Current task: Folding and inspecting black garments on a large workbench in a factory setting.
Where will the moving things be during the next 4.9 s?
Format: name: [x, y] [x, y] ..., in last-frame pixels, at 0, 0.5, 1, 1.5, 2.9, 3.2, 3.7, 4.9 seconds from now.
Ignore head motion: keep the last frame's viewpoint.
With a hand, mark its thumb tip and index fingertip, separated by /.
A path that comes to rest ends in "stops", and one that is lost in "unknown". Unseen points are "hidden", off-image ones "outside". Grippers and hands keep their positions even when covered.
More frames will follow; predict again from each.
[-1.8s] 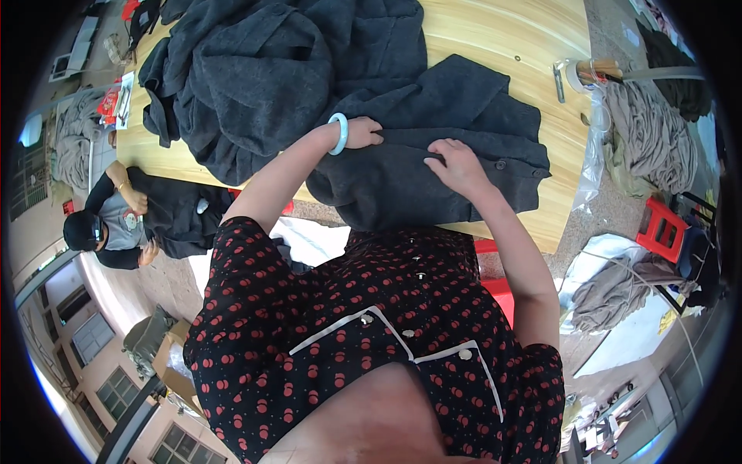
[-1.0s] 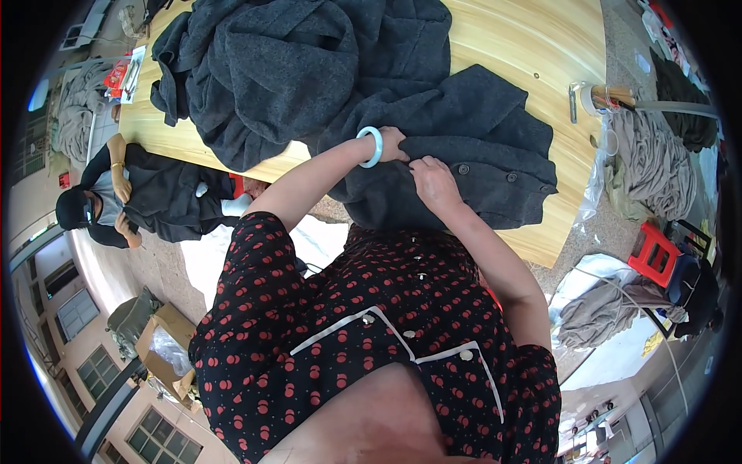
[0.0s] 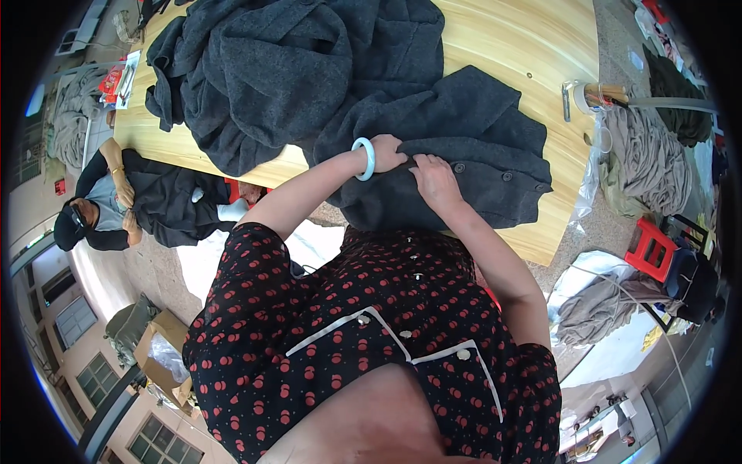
dark grey buttoned cardigan: [441, 148] [438, 147] [426, 152] [412, 219] hidden hidden hidden hidden
dark grey buttoned cardigan: [285, 67] [285, 67] [285, 67] [285, 67] [285, 67] [297, 55] [292, 52] [355, 140]
left hand: [408, 159]/[398, 154] [407, 169]/[399, 160] [416, 176]/[413, 168] [409, 220]/[410, 203] [272, 164]/[265, 160] [296, 60]/[270, 64] [257, 55]/[253, 60] [394, 15]/[381, 30]
right hand: [417, 169]/[419, 161] [418, 170]/[422, 169] [431, 170]/[430, 157] [483, 227]/[461, 201] [365, 85]/[363, 76] [324, 24]/[301, 1] outside [438, 103]/[459, 6]

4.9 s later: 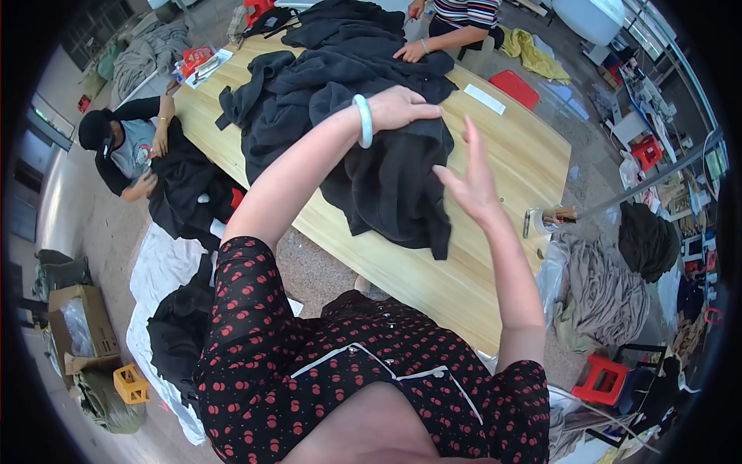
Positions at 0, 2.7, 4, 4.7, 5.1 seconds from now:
dark grey buttoned cardigan: [388, 174] [488, 164] [543, 169] [411, 203] [427, 223]
left hand: [439, 112]/[428, 121] outside outside [289, 124]/[291, 126] [444, 190]/[449, 187]
right hand: [442, 167]/[468, 117] [608, 219]/[613, 206] [616, 277]/[623, 266] [442, 299]/[444, 289] [460, 318]/[467, 307]

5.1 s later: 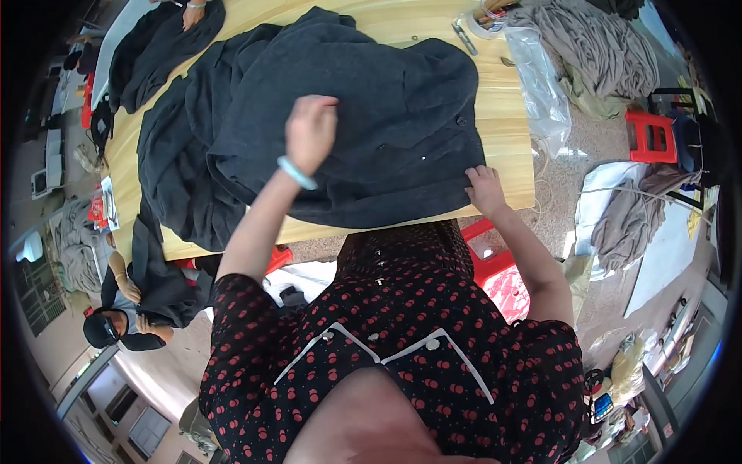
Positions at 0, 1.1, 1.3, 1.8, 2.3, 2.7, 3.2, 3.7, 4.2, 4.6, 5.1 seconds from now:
dark grey buttoned cardigan: [359, 128] [355, 121] [362, 112] [356, 112] [349, 121] [347, 127] [348, 135] [354, 127] [359, 112] [358, 114] [368, 114]
left hand: [326, 107]/[329, 99] [447, 122]/[441, 109] [449, 117]/[441, 108] [456, 128]/[445, 129] [435, 149]/[423, 150] [428, 158]/[415, 159] [426, 155]/[413, 155] [428, 165]/[420, 158] [445, 138]/[431, 133] [436, 138]/[434, 138] [448, 153]/[438, 146]
right hand: [470, 188]/[469, 172] [467, 177]/[463, 173] [478, 147]/[476, 139] [465, 143]/[464, 137] [465, 134]/[468, 116] [497, 68]/[515, 58] [478, 125]/[478, 121] [455, 173]/[457, 173] [464, 165]/[462, 161] [458, 149]/[454, 143] [454, 150]/[455, 146]

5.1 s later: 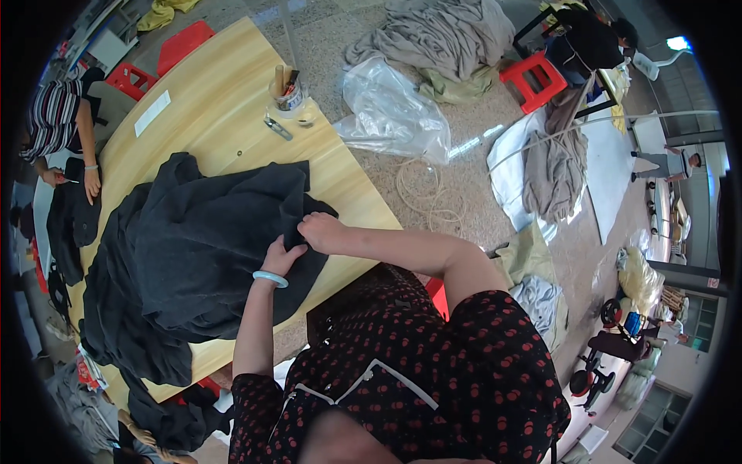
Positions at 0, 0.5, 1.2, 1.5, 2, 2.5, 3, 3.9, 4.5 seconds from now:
dark grey buttoned cardigan: [226, 246] [221, 257] [210, 263] [209, 266] [207, 268] [190, 329] [235, 275] [248, 260] [245, 255]
left hand: [302, 244]/[296, 239] [300, 246]/[295, 239] [284, 238]/[281, 238] [291, 283]/[278, 273] [254, 326]/[223, 303] [171, 345]/[162, 344] [221, 324]/[209, 311] [281, 254]/[275, 241] [281, 245]/[266, 239]
right hand: [308, 238]/[308, 233] [311, 243]/[312, 239] [300, 234]/[297, 232] [291, 265]/[293, 263] [261, 330]/[280, 308] [374, 274]/[324, 229] [334, 212]/[337, 206] [291, 261]/[290, 257] [286, 256]/[286, 252]

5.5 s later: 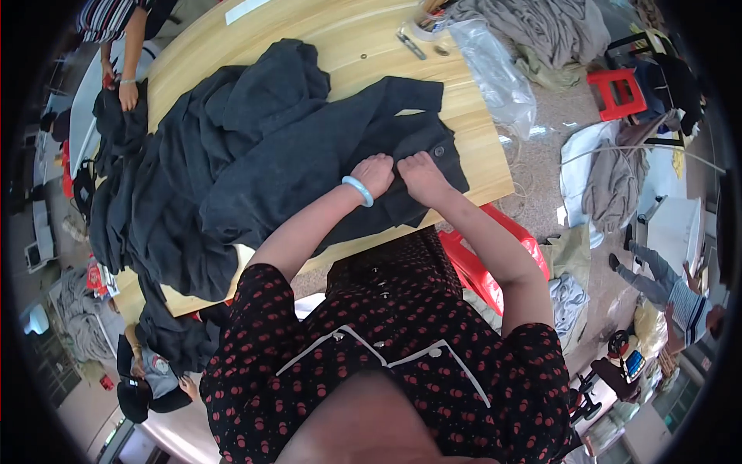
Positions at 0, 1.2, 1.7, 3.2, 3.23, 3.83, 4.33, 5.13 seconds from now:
dark grey buttoned cardigan: [336, 168] [324, 170] [319, 176] [313, 181] [313, 181] [316, 185] [309, 189] [310, 189]
left hand: [387, 171]/[384, 169] [351, 197]/[347, 188] [345, 198]/[338, 194] [342, 204]/[340, 201] [342, 204]/[340, 202] [310, 209]/[310, 207] [316, 234]/[313, 220] [315, 228]/[313, 221]
right hand: [407, 176]/[405, 173] [370, 213]/[369, 201] [358, 204]/[355, 200] [364, 198]/[362, 196] [364, 198]/[362, 196] [362, 185]/[359, 176] [331, 238]/[330, 229] [324, 231]/[322, 230]

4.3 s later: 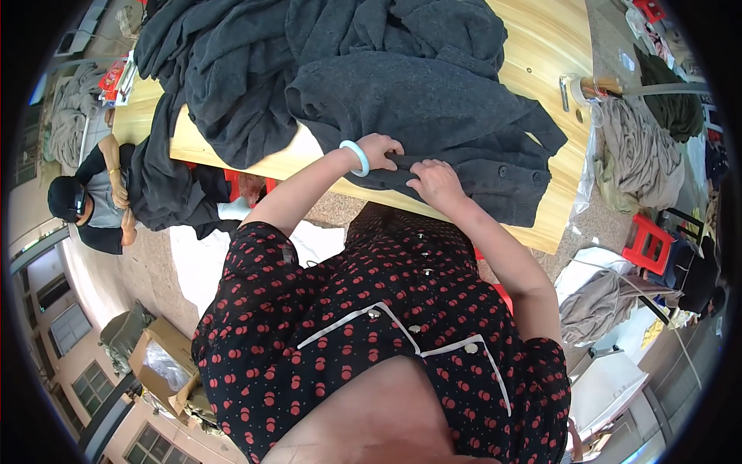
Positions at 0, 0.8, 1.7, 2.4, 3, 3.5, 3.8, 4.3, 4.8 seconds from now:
dark grey buttoned cardigan: [423, 128] [426, 128] [427, 127] [445, 135] [447, 142] [460, 263] [339, 364] [200, 370] [225, 317]
left hand: [397, 168]/[399, 155] [400, 162]/[399, 155] [402, 151]/[398, 151] [399, 161]/[398, 154] [389, 154]/[363, 137] [496, 254]/[504, 237] [298, 325]/[287, 308] [195, 394]/[206, 388] [285, 161]/[293, 163]
right hand: [412, 182]/[416, 173] [414, 172]/[410, 168] [411, 165]/[415, 157] [417, 163]/[419, 159] [434, 197]/[444, 186] [534, 352]/[505, 341] [423, 235]/[399, 233] [332, 147]/[325, 150] [364, 55]/[363, 45]

